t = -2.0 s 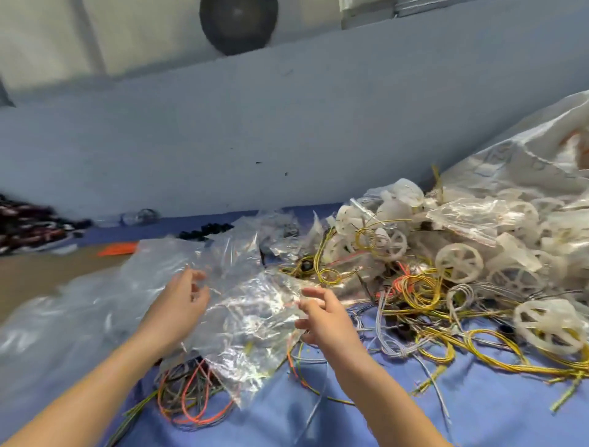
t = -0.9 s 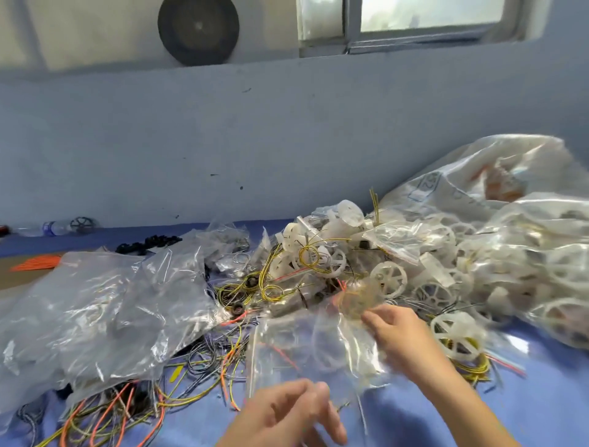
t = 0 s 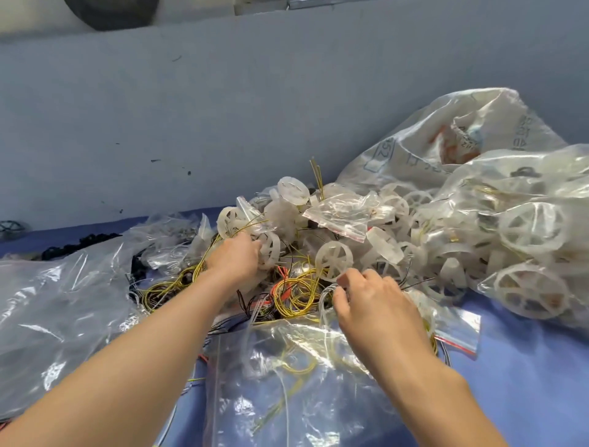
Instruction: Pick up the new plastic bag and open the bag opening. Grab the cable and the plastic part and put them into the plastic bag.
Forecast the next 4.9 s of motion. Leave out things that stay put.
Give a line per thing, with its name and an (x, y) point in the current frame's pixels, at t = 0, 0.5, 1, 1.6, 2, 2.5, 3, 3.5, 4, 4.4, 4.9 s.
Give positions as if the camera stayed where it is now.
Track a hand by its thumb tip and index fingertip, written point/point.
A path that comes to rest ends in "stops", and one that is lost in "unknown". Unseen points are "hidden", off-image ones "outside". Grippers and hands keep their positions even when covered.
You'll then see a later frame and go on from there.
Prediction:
clear zip bag with red seal: (299, 387) (299, 387) (299, 387) (299, 387) (299, 387) (299, 387) (299, 387) (310, 394) (313, 390) (313, 391) (328, 356)
white plastic wheel with stem: (266, 249) (202, 246) (150, 277) (161, 290) (94, 255) (145, 330) (178, 341) (193, 336) (195, 337) (196, 341) (245, 362)
small yellow wire loop: (217, 260) (196, 277) (155, 316) (138, 360) (134, 384) hidden hidden hidden hidden hidden hidden
left hand: (257, 241)/(248, 248) (190, 252)/(209, 265) (138, 291)/(169, 297) (118, 276)/(160, 289) (97, 274)/(107, 268) (140, 350)/(142, 366) (172, 366)/(183, 362) (180, 361)/(188, 361) (180, 359)/(189, 364) (183, 358)/(182, 378) (221, 367)/(250, 364)
right hand: (342, 279)/(342, 284) (229, 370)/(188, 366) (230, 390)/(205, 395) (189, 322)/(185, 308) (208, 287)/(203, 257) (258, 420)/(209, 422) (234, 394)/(231, 392) (205, 429)/(236, 396) (216, 400)/(241, 390) (212, 398)/(241, 397) (272, 331)/(270, 346)

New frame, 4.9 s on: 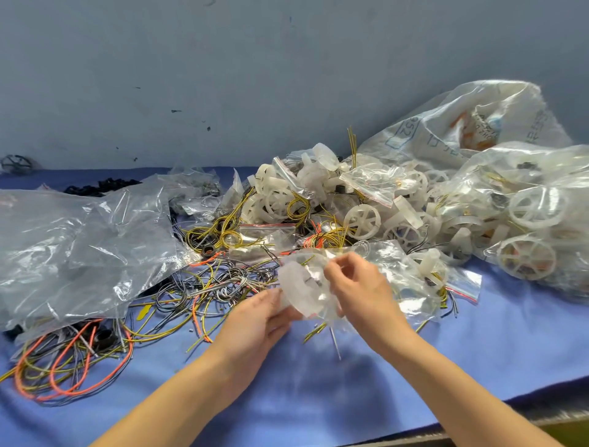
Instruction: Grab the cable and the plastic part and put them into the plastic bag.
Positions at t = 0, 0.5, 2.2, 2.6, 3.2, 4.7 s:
clear zip bag with red seal: (382, 281) (370, 257) (370, 251) (396, 293) (351, 318) (335, 297)
white plastic wheel with stem: (300, 288) (325, 256) hidden hidden (371, 331) hidden
white plastic wheel with stem: (362, 222) (362, 222) (362, 222) (362, 222) (362, 222) (230, 215)
left hand: (283, 289)/(306, 290) (292, 270)/(307, 282) unknown
right hand: (327, 264)/(326, 276) (291, 277)/(299, 283) (261, 282)/(255, 280) (268, 274)/(267, 281) (333, 237)/(324, 248) (267, 217)/(255, 205)

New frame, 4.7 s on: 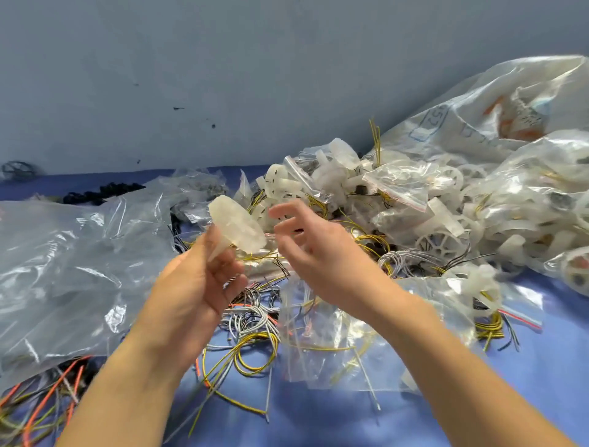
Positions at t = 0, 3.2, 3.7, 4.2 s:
clear zip bag with red seal: (368, 336) hidden (378, 369) (350, 375)
white plastic wheel with stem: (236, 226) hidden hidden (359, 380)
right hand: (279, 234)/(264, 220) (399, 314)/(376, 281) (285, 337)/(272, 333) (296, 296)/(288, 296)

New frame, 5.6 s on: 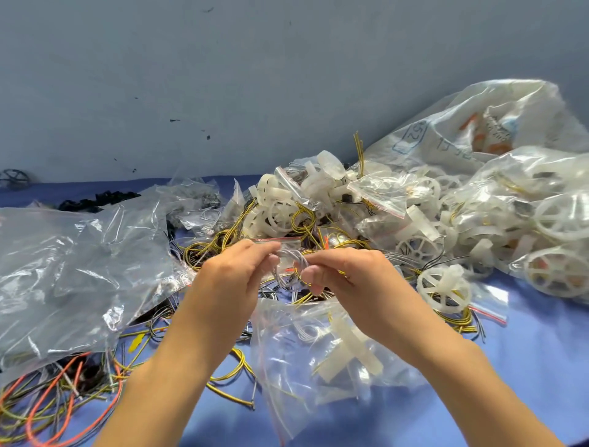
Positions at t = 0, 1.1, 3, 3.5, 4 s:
clear zip bag with red seal: (327, 355) (327, 355) (373, 323) (350, 334) (332, 343)
coiled grey-white cable: (290, 265) (309, 241) hidden hidden hidden
left hand: (276, 257)/(281, 244) (289, 273)/(309, 264) unknown
right hand: (303, 267)/(307, 282) (287, 264)/(287, 266) (262, 307)/(244, 311) (294, 268)/(275, 260) (343, 245)/(331, 244)

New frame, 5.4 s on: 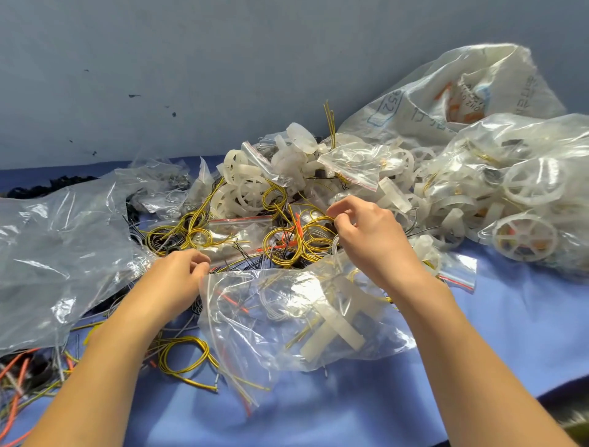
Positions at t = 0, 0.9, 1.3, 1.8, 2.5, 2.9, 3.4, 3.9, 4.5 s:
coiled yellow cable: (285, 246) (285, 246) (285, 246) (317, 238) (311, 239) (253, 217) (233, 243) (205, 135) (241, 177)
left hand: (205, 261)/(210, 261) (295, 252)/(296, 248) (275, 249)/(269, 259) (266, 249)/(267, 251) (258, 251)/(255, 259) (237, 207)/(248, 211) (202, 221)/(216, 202) (167, 192)/(188, 195) (215, 203)/(233, 218)
right hand: (343, 212)/(327, 211) (351, 238)/(336, 237) (347, 221)/(338, 220) (325, 229)/(322, 231) (319, 226)/(320, 229) (269, 209)/(279, 222) (264, 249)/(263, 257) (260, 199)/(239, 197) (242, 202)/(230, 197)

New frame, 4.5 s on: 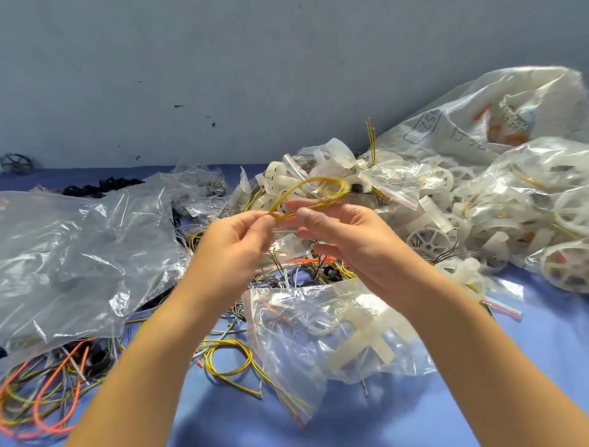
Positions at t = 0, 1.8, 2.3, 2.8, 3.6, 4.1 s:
clear zip bag with red seal: (331, 339) (358, 333) (349, 328) stops
coiled yellow cable: (311, 194) (343, 304) (332, 311) stops
coiled orange cable: (320, 260) (320, 260) (329, 254) (333, 230) (317, 235) (290, 207)
left hand: (271, 214)/(287, 229) (310, 311)/(316, 304) (223, 287)/(253, 286) (224, 247)/(256, 237) (277, 223)/(278, 229) (273, 219)/(297, 225)
right hand: (301, 215)/(286, 210) (366, 242)/(356, 239) (340, 259)/(325, 246) (354, 228)/(351, 226) (332, 242)/(326, 248) (294, 229)/(278, 231)

